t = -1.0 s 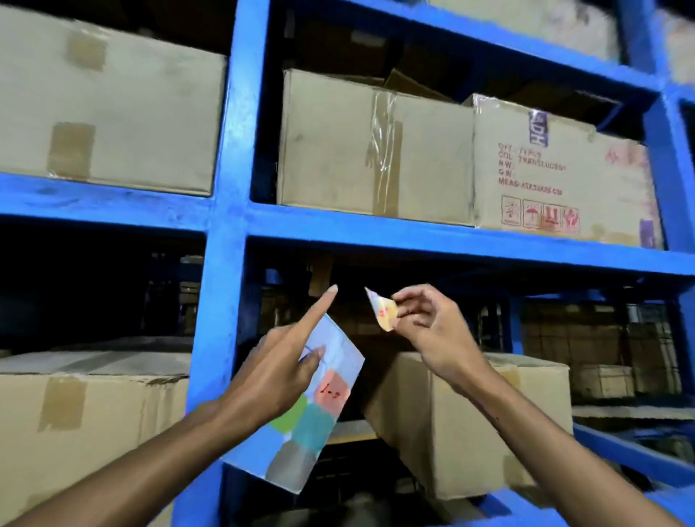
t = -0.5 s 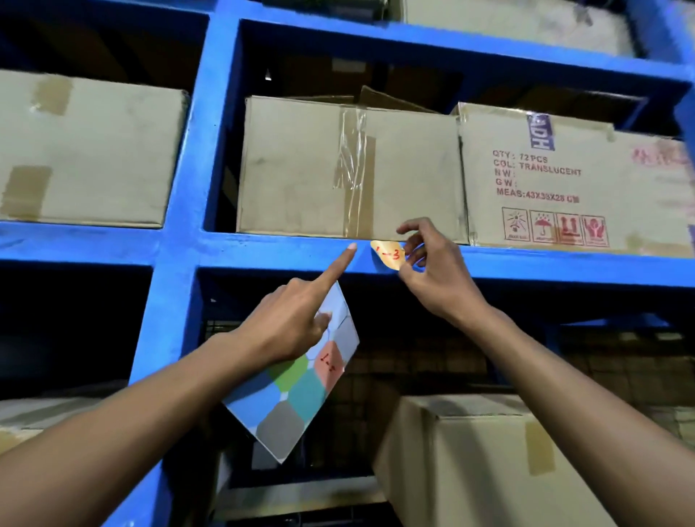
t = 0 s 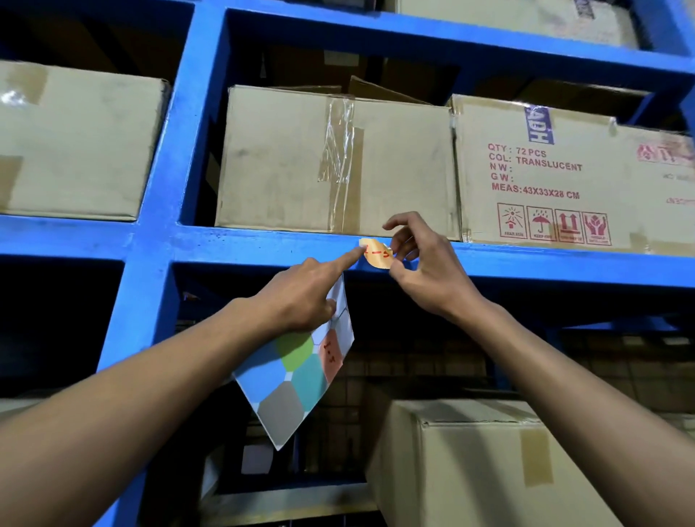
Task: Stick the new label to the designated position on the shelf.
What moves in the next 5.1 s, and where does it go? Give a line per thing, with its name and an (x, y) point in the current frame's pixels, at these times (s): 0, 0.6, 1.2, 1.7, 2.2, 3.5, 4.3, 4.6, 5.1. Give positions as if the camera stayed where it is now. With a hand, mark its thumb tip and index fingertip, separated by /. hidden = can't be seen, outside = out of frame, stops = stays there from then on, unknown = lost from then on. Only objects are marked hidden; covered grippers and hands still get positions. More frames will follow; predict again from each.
multicolored label sheet: (301, 356) (279, 365) (275, 368) (274, 361) (237, 407) (258, 517) outside outside outside
pink label marked 1-5: (330, 354) (308, 350) (305, 348) hidden hidden (330, 454) outside outside outside
left hand: (330, 289)/(369, 230) (325, 284)/(367, 238) (318, 289)/(362, 240) (326, 295)/(364, 231) (316, 290)/(370, 242) (253, 389)/(253, 315) outside/(304, 518) outside outside
right hand: (393, 261)/(384, 228) (393, 254)/(396, 224) (393, 253)/(402, 219) (419, 280)/(394, 241) (427, 302)/(414, 249) (342, 472)/(333, 440) outside outside outside

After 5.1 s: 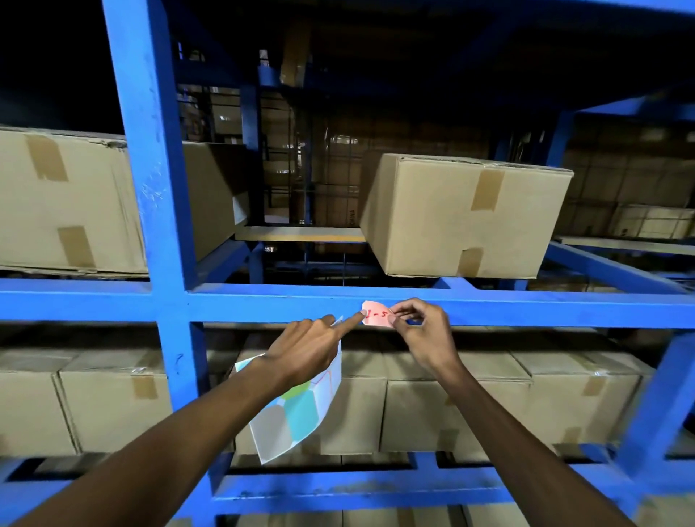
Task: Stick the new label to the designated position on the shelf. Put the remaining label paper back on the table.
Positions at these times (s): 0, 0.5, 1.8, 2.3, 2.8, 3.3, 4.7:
multicolored label sheet: (300, 397) (288, 396) (271, 388) (264, 377) (261, 377) (298, 395) hidden
left hand: (330, 332)/(366, 300) (320, 329)/(371, 301) (318, 329)/(364, 299) (310, 325)/(364, 297) (305, 326)/(361, 302) (325, 340)/(349, 302) unknown
right hand: (392, 316)/(390, 314) (388, 315)/(389, 311) (400, 306)/(416, 295) (390, 313)/(406, 291) (388, 304)/(406, 290) (393, 325)/(404, 296) unknown

